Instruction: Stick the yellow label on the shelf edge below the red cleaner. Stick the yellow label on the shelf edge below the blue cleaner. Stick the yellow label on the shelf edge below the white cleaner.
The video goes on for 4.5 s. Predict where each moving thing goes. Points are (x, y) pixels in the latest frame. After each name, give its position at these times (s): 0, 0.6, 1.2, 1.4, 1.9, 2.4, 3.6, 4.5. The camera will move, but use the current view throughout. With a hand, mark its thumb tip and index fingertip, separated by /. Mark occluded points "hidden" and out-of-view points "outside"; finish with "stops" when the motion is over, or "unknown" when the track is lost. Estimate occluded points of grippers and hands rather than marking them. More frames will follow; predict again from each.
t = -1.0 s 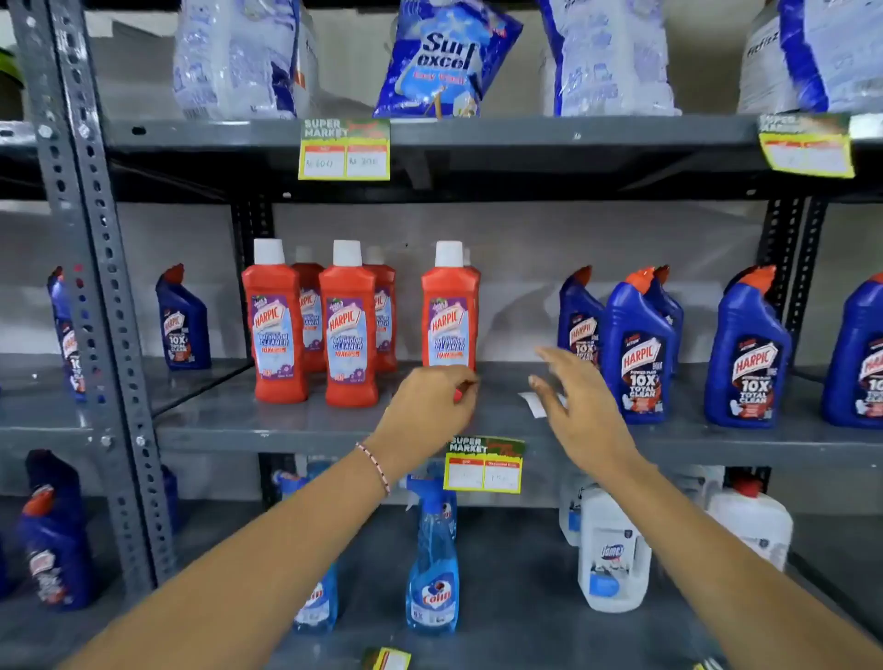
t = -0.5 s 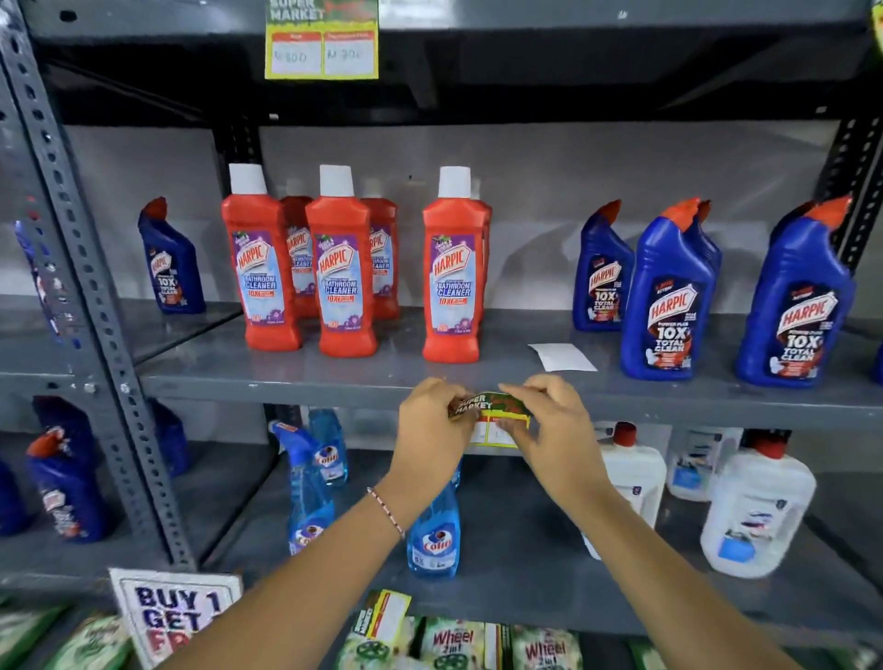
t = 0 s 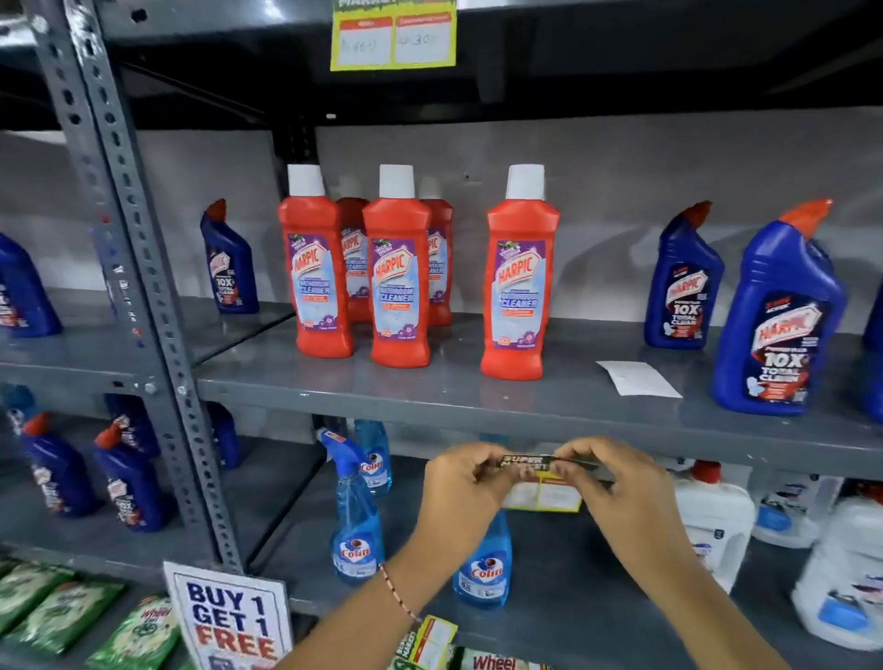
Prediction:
yellow price label (300/150): (542, 482) (377, 435) stops
yellow price label (198/99): (639, 378) (639, 378) (639, 378) (639, 378) (619, 353) (767, 399) (863, 488) (812, 476)
left hand: (514, 472)/(521, 466) (351, 407)/(356, 421) (335, 396)/(304, 412) (362, 380)/(348, 389) (569, 362)/(579, 350) (726, 394)/(729, 390) (849, 457)/(813, 504) outside
right hand: (560, 472)/(557, 462) (391, 415)/(386, 407) (419, 409)/(412, 398) (503, 394)/(496, 381) (621, 372)/(648, 376) (809, 391)/(809, 372) outside outside

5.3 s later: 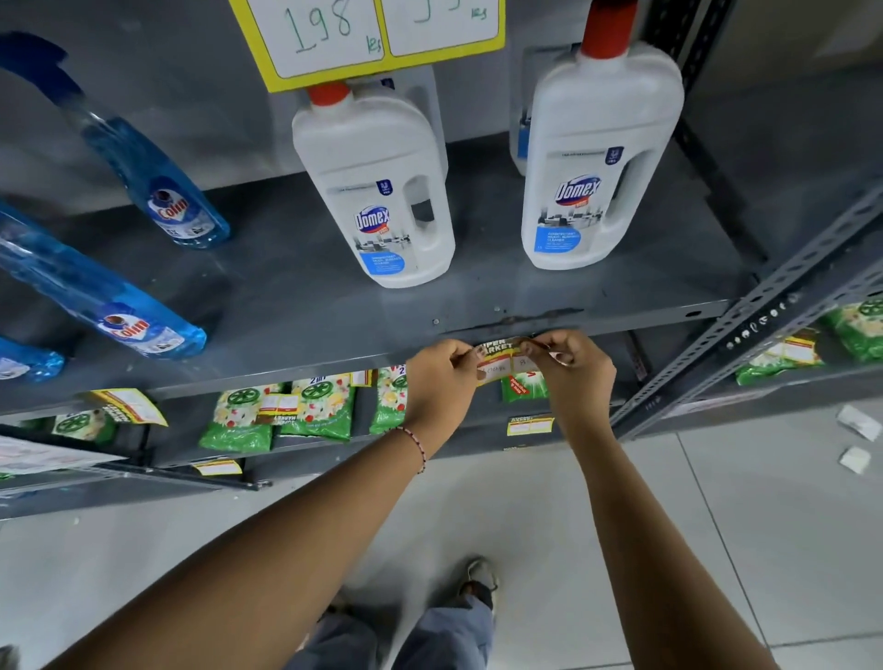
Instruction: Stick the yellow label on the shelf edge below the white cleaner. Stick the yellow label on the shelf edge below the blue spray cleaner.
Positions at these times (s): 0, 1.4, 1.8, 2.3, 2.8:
yellow price label: (505, 358) (387, 381) stops
yellow price label: (131, 406) (124, 423) (114, 430) (121, 426) (80, 431)
left hand: (474, 351)/(477, 361) (126, 426)/(115, 425) (94, 424)/(95, 422) (90, 411)/(94, 415) (41, 416)/(24, 447)
right hand: (525, 346)/(533, 345) (99, 411)/(97, 404) (122, 426)/(127, 416) (125, 403)/(148, 401) (139, 404)/(155, 422)

